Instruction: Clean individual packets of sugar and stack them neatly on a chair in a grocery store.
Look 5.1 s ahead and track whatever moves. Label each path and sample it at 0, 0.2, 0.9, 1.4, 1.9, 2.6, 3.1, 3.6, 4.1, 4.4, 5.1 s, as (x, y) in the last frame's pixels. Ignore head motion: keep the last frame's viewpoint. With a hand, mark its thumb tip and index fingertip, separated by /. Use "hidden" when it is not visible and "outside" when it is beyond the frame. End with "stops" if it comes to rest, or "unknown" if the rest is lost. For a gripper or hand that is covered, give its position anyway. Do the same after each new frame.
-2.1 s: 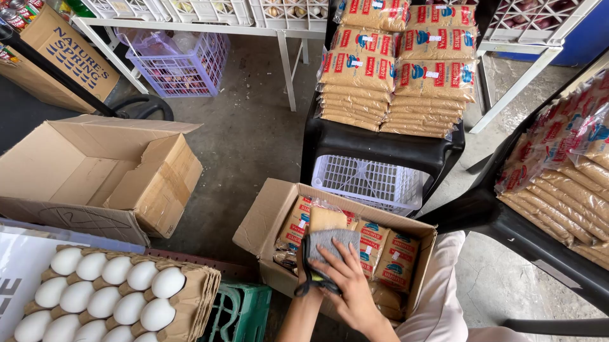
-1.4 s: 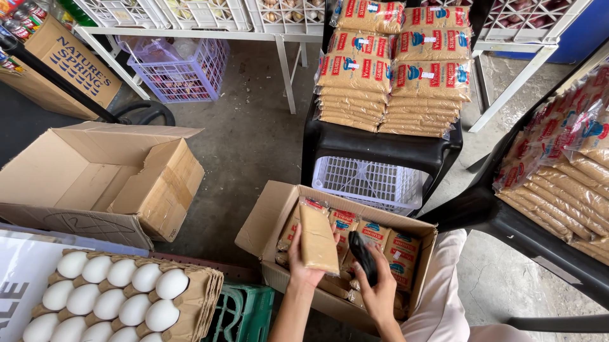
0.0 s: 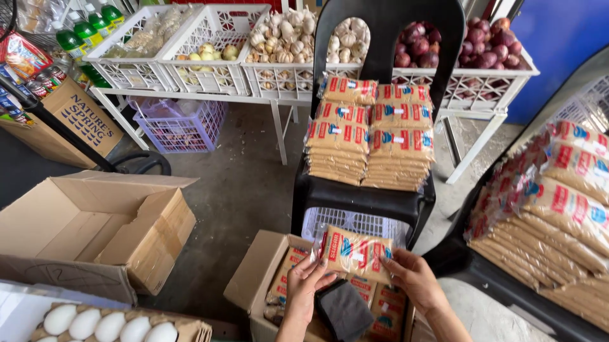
dark gray cleaning cloth: (344, 310) (344, 310) (344, 310) (344, 310) (344, 310) (344, 310) (344, 310) (344, 310) (344, 310) (325, 315) (331, 304)
brown sugar packet: (355, 254) (354, 196) (344, 99) (339, 107) (340, 108) (341, 109) (341, 110) (345, 114) stops
left hand: (324, 262)/(328, 251) (328, 208)/(329, 197) (315, 107)/(314, 96) (317, 104)/(319, 109) (319, 113)/(306, 96) (326, 107)/(314, 101) (327, 108)/(317, 102) (328, 145)/(328, 132) (306, 270)/(305, 253) (300, 297)/(292, 278) (310, 287)/(293, 259)
right hand: (386, 258)/(380, 253) (386, 201)/(387, 183) (364, 110)/(370, 88) (353, 118)/(362, 96) (353, 119)/(363, 101) (351, 117)/(362, 102) (355, 119)/(354, 106) (357, 169)/(357, 153) (342, 260)/(338, 250) (333, 304)/(334, 284) (316, 333)/(329, 287)

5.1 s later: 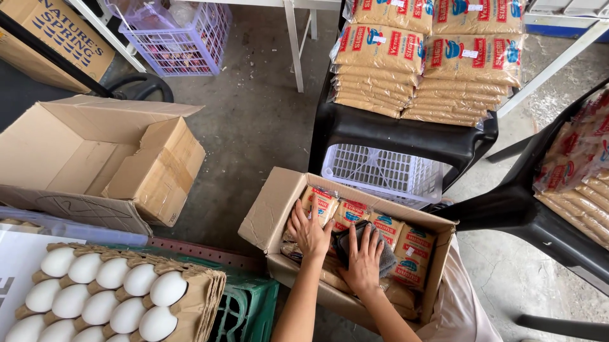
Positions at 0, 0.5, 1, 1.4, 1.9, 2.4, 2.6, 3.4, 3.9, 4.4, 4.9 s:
dark gray cleaning cloth: (362, 247) (364, 230) (350, 236) (325, 257) (334, 253) (363, 256) (375, 256) (359, 253) (356, 245) (327, 263) (322, 268)
brown sugar packet: (314, 211) (319, 225) (339, 266) (333, 236) (303, 214) (355, 241) (359, 242) (337, 233) (338, 278) (324, 234) (304, 225)
left hand: (332, 223)/(314, 194) (326, 221)/(303, 199) (320, 238)/(341, 232) (307, 229)/(332, 221) (294, 210)/(313, 195) (361, 241)/(342, 208) (362, 242)/(346, 212) (338, 221)/(324, 198) (322, 242)/(341, 231) (306, 238)/(324, 227) (273, 217)/(300, 209)
right hand: (339, 267)/(354, 224) (355, 240)/(359, 213) (347, 238)/(348, 208) (317, 277)/(306, 250) (327, 272)/(321, 240) (377, 230)/(346, 224) (384, 228)/(358, 221) (348, 249)/(352, 229) (350, 246)/(355, 215) (319, 286)/(302, 255) (314, 288)/(300, 265)

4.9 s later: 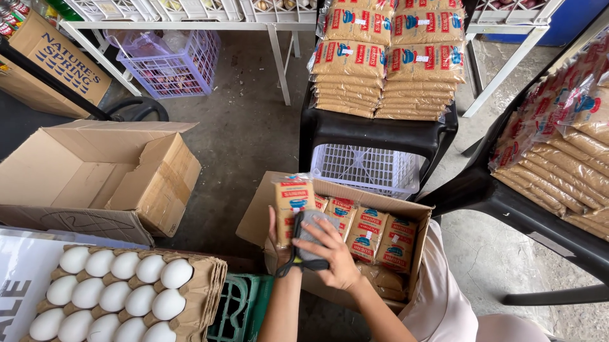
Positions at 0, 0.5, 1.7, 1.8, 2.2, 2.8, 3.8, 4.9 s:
dark gray cleaning cloth: (311, 239) (346, 219) (358, 241) stops
brown sugar packet: (295, 209) (299, 217) (347, 224) (350, 219) (363, 189) (405, 47) outside outside
left hand: (268, 210)/(292, 201) (280, 218)/(290, 208) (320, 225)/(325, 226) (321, 223)/(325, 227) (328, 192)/(339, 195) (379, 64)/(364, 49) outside outside
right hand: (307, 266)/(293, 245) (350, 229)/(349, 207) (380, 212)/(374, 208) (384, 211)/(379, 205) (391, 188)/(392, 173) (443, 50)/(452, 27) outside (455, 10)/outside

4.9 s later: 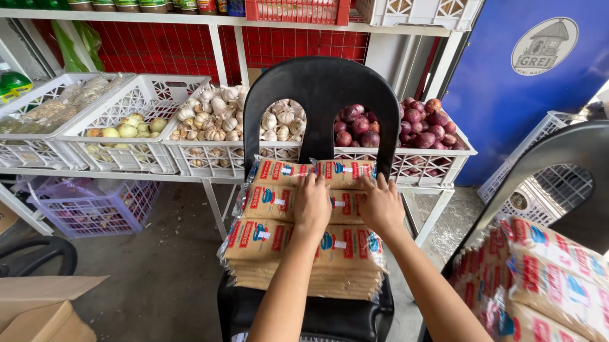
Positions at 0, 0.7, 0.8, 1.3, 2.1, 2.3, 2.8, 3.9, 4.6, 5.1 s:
brown sugar packet: (344, 174) (343, 193) stops
left hand: (327, 187)/(321, 180) outside outside outside outside outside outside outside outside outside
right hand: (368, 199)/(364, 179) outside/(329, 325) outside outside outside outside outside outside outside outside

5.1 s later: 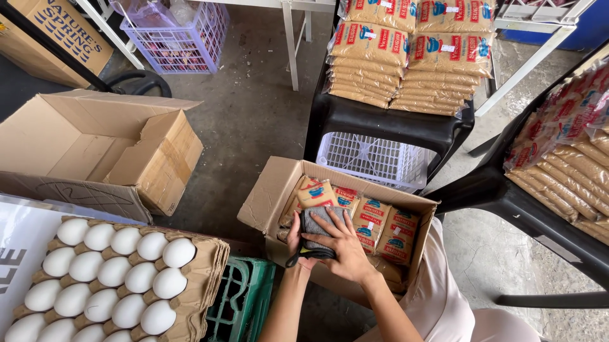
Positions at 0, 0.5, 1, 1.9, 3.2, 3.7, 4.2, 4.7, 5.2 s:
dark gray cleaning cloth: (322, 232) (349, 224) (363, 232) (359, 203) (366, 216) (357, 227) stops
brown sugar packet: (319, 204) (309, 187) (349, 206) (324, 231) (313, 198) (350, 194) (377, 169) (444, 49) (448, 35)
left hand: (293, 212)/(318, 205) (306, 196)/(302, 178) (355, 215)/(342, 190) (310, 214)/(333, 209) (293, 185)/(317, 178) (309, 190)/(306, 181) (348, 157)/(352, 148) (417, 44)/(399, 25) (427, 24)/(421, 3)
right hand: (324, 259)/(303, 235) (350, 235)/(339, 223) (367, 215)/(351, 210) (360, 210)/(353, 209) (345, 216)/(359, 195) (360, 210)/(358, 201) (403, 179)/(397, 169) (493, 46)/(501, 22) (489, 29)/(495, 16)

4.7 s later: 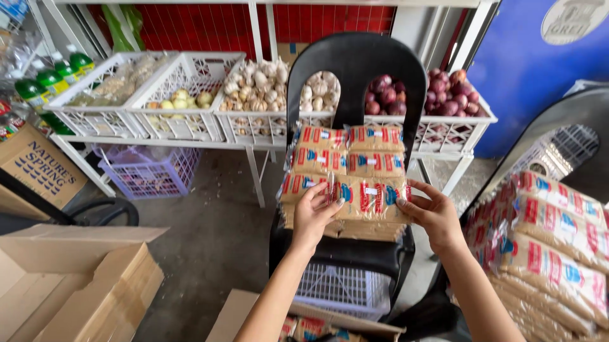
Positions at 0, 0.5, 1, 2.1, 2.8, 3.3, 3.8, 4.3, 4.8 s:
brown sugar packet: (369, 199) (374, 181) (376, 182) (379, 188) stops
left hand: (341, 202)/(327, 183) (353, 178)/(345, 162) (369, 204)/(356, 171) (298, 327)/(299, 300) outside/(290, 339) outside/(285, 338) outside/(300, 334) outside/(307, 336) outside/(306, 336)
right hand: (403, 203)/(406, 181) (403, 179)/(406, 168) (408, 181)/(405, 170) (338, 292)/(333, 276) outside/(313, 333) outside/(310, 335) outside outside outside

